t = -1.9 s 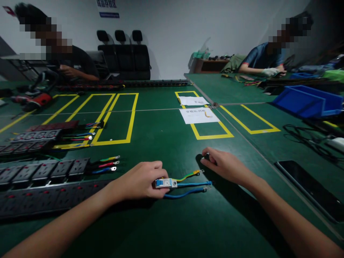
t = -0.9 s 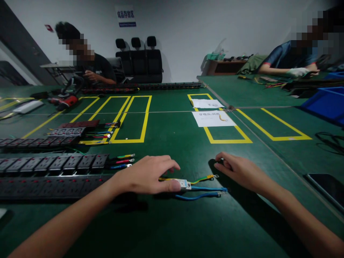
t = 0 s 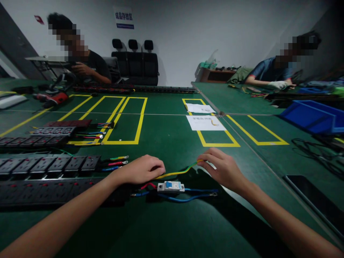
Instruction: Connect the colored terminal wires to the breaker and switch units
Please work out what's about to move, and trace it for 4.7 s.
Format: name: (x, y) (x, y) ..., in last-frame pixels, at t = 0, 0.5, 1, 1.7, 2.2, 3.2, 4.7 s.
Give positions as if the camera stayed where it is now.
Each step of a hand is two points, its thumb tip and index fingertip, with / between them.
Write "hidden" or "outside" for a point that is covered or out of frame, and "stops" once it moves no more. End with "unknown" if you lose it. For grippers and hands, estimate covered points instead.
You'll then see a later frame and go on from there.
yellow-green ground wire with ring terminal: (176, 173) (174, 167) (177, 169) (179, 169) (179, 169) (172, 171) (175, 171)
left hand: (166, 171)/(163, 176) (164, 175)/(164, 177) (164, 175)/(165, 177) (164, 175)/(165, 177) (164, 175)/(164, 177) (163, 169)/(166, 175) (165, 179)/(163, 184)
right hand: (199, 162)/(196, 163) (190, 151)/(187, 150) (197, 157)/(191, 152) (208, 143)/(200, 149) (209, 140)/(199, 150) (192, 157)/(192, 157) (195, 160)/(195, 160)

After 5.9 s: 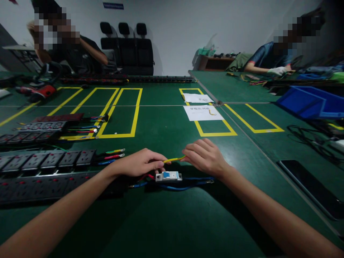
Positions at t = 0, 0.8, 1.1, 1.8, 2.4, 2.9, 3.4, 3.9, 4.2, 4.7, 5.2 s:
yellow-green ground wire with ring terminal: (172, 160) (171, 156) (176, 156) stops
left hand: (166, 166)/(170, 168) (165, 165)/(161, 172) (165, 164)/(161, 170) (166, 164)/(161, 170) (166, 164)/(162, 170) (167, 165)/(161, 172) (166, 165)/(161, 171) (165, 164)/(161, 170) (165, 164)/(161, 171) (165, 164)/(162, 170) (167, 164)/(164, 170)
right hand: (183, 157)/(183, 155) (180, 154)/(185, 157) (189, 153)/(189, 140) (193, 148)/(194, 149) (200, 141)/(195, 145) (197, 141)/(197, 149) (196, 145)/(195, 152) (195, 148)/(189, 145) (197, 147)/(194, 147) (200, 141)/(200, 147) (201, 141)/(198, 146)

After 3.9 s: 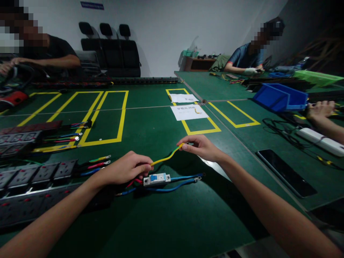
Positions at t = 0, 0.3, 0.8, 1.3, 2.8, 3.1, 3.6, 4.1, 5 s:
yellow-green ground wire with ring terminal: (166, 159) (166, 158) (166, 159) (166, 158) (162, 160) (161, 157) (159, 156) (163, 159) (167, 160)
left hand: (153, 167)/(150, 175) (153, 168)/(149, 175) (153, 167)/(150, 174) (154, 168)/(152, 174) (154, 168)/(156, 172) (155, 168)/(154, 174) (154, 168)/(145, 175) (154, 167)/(154, 173) (154, 167)/(154, 172)
right hand: (181, 148)/(176, 146) (183, 148)/(181, 147) (185, 142)/(186, 147) (186, 141)/(184, 146) (170, 160)/(174, 158) (168, 155)/(175, 157) (165, 151)/(173, 156) (177, 157)/(172, 144) (184, 150)/(181, 158)

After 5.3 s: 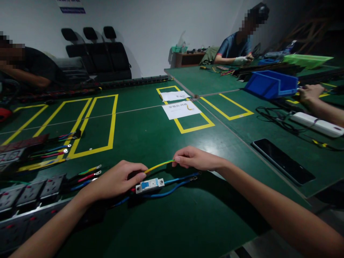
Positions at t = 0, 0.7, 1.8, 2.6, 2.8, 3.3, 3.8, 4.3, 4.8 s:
left hand: (148, 175)/(149, 179) (148, 177)/(146, 182) (147, 174)/(141, 185) (147, 173)/(140, 184) (147, 173)/(142, 183) (147, 173)/(141, 183) (146, 176)/(148, 181) (144, 178)/(146, 181) (145, 178)/(147, 178)
right hand: (173, 160)/(175, 169) (177, 157)/(172, 160) (178, 162)/(182, 168) (179, 155)/(177, 158) (184, 141)/(181, 155) (182, 152)/(187, 161) (185, 153)/(187, 159) (187, 159)/(190, 163) (183, 153)/(186, 159)

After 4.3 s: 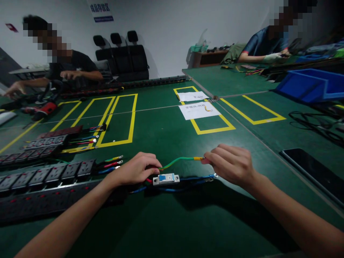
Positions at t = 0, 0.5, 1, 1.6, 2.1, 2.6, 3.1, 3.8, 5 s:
left hand: (160, 171)/(162, 174) (161, 171)/(162, 172) (160, 159)/(160, 164) (156, 153)/(157, 160) (158, 156)/(158, 162) (159, 160)/(159, 164) (160, 160)/(159, 164) (161, 160)/(159, 165) (165, 172)/(165, 176)
right hand: (204, 158)/(206, 163) (200, 151)/(202, 158) (197, 153)/(205, 162) (197, 153)/(207, 164) (196, 152)/(211, 166) (196, 151)/(210, 163) (199, 145)/(207, 161) (199, 151)/(201, 156) (207, 151)/(201, 155)

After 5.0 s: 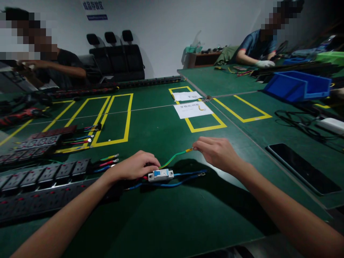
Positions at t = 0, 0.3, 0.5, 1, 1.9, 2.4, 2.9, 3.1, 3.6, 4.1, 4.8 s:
left hand: (160, 169)/(160, 172) (160, 168)/(159, 172) (158, 166)/(160, 168) (170, 164)/(175, 160) (167, 169)/(170, 165) (167, 170)/(165, 163) (167, 171)/(164, 165) (167, 171)/(165, 166) (170, 161)/(177, 160) (174, 165)/(175, 160) (174, 173)/(171, 163)
right hand: (199, 147)/(194, 152) (202, 149)/(195, 153) (201, 148)/(195, 153) (195, 147)/(193, 151) (191, 145)/(191, 150) (191, 147)/(194, 155) (190, 151)/(196, 155) (191, 150)/(195, 154) (192, 146)/(191, 153) (191, 148)/(193, 153) (188, 146)/(186, 150)

